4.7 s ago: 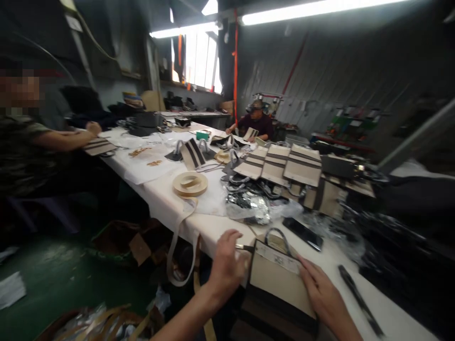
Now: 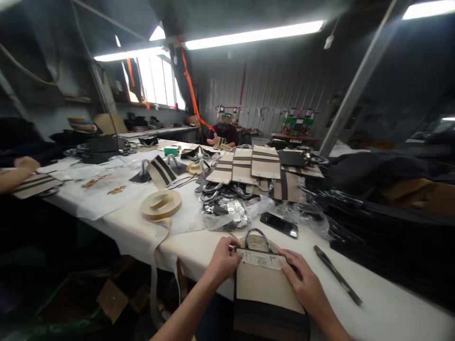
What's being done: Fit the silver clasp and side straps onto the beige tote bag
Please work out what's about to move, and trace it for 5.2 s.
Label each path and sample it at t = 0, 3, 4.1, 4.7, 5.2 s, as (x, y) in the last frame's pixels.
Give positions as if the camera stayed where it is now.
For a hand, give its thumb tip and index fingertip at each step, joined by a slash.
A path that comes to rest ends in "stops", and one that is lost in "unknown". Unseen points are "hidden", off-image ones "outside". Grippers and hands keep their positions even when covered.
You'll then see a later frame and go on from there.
right hand: (283, 260)/(277, 252) (313, 209)/(310, 212) (273, 254)/(273, 261) (273, 262)/(273, 268) (259, 254)/(249, 254)

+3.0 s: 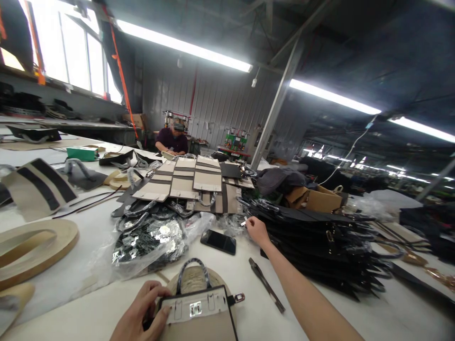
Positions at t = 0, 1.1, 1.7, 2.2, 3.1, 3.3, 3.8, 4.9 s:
right hand: (248, 221)/(246, 225) (207, 306)/(205, 317) (208, 310)/(208, 319) (189, 311)/(175, 317) (172, 320)/(164, 324) (171, 320)/(163, 327) (170, 310)/(163, 311) (184, 305)/(173, 308)

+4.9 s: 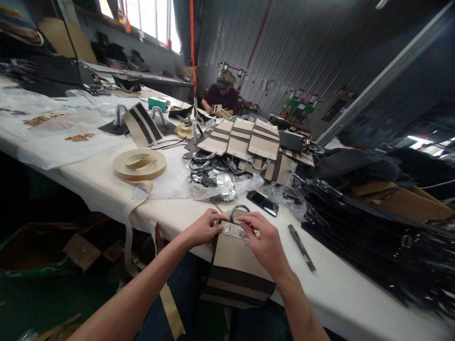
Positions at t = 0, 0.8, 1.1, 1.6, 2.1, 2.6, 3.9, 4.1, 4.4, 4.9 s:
small silver slotted plate: hidden (244, 236) hidden hidden hidden hidden (259, 240) (260, 241) (261, 242) (264, 240)
left hand: (223, 227)/(230, 220) (227, 229)/(229, 222) (227, 229)/(227, 220) (241, 227)/(251, 222) (258, 237)/(262, 236) (258, 238)/(263, 236) (255, 239)/(264, 234) (258, 237)/(264, 233) (258, 237)/(262, 232) (258, 243)/(261, 235)
right hand: (244, 225)/(236, 224) (256, 251)/(247, 250) (275, 235)/(268, 229) (265, 244)/(261, 240) (268, 242)/(263, 243) (269, 242)/(262, 242) (267, 238)/(260, 238) (267, 238)/(259, 238) (273, 237)/(263, 235) (292, 228)/(294, 230)

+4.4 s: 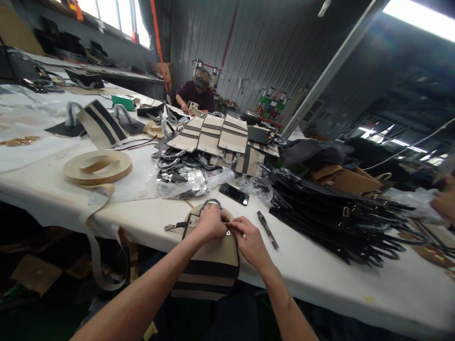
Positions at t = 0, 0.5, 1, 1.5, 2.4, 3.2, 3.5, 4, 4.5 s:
dark metal hand tool: (267, 230) (268, 226) (255, 224) (238, 218) (239, 218) (235, 220) (233, 214) (231, 207) (237, 217)
right hand: (236, 224)/(228, 223) (258, 214)/(261, 216) (258, 200)/(257, 221) (234, 199)/(236, 218) (242, 191)/(245, 214) (232, 196)/(235, 217) (229, 193)/(235, 214) (225, 182)/(234, 201) (235, 194)/(237, 214)

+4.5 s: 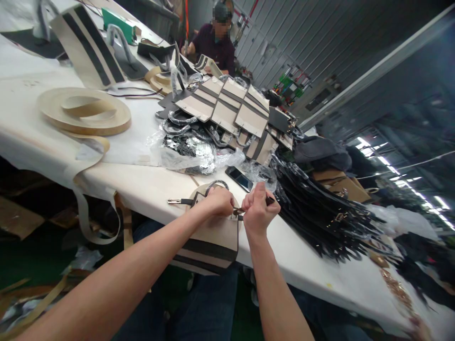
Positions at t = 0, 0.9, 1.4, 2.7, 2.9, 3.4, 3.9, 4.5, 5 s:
beige striped tote bag panel: (210, 235) (212, 233) hidden (203, 239) stops
dark metal hand tool: (254, 207) (251, 205) (228, 199) (220, 201) (227, 203) (213, 192) (217, 199) (218, 189) (220, 197)
left hand: (227, 214)/(234, 210) (200, 194)/(201, 184) unknown
right hand: (259, 184)/(254, 205) (255, 184)/(250, 199) (242, 173)/(230, 198) (232, 175)/(225, 199) (241, 173)/(234, 199) (231, 156)/(226, 179) (222, 172)/(217, 196) (224, 159)/(222, 183) (234, 171)/(223, 195)

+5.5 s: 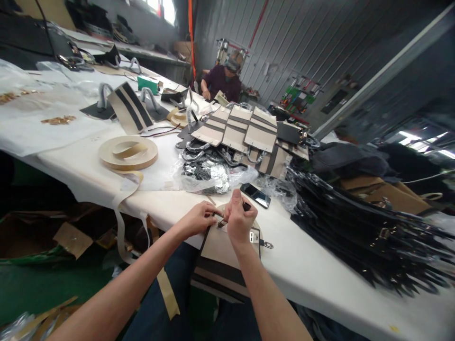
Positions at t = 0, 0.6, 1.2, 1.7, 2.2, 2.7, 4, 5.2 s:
beige striped tote bag panel: (225, 260) (231, 252) (233, 253) (240, 245) (233, 254) stops
dark metal hand tool: (265, 222) (289, 228) (285, 233) stops
strip of double-sided tape: (119, 225) (119, 225) (119, 225) (119, 225) (111, 232) (117, 222) (244, 241) (238, 229)
left hand: (217, 222)/(224, 217) (221, 219)/(221, 212) (221, 222)/(219, 215) (204, 215)/(201, 203) (143, 238)/(138, 229) (142, 224)/(141, 218) (237, 246)/(223, 254) (226, 226)/(221, 233)

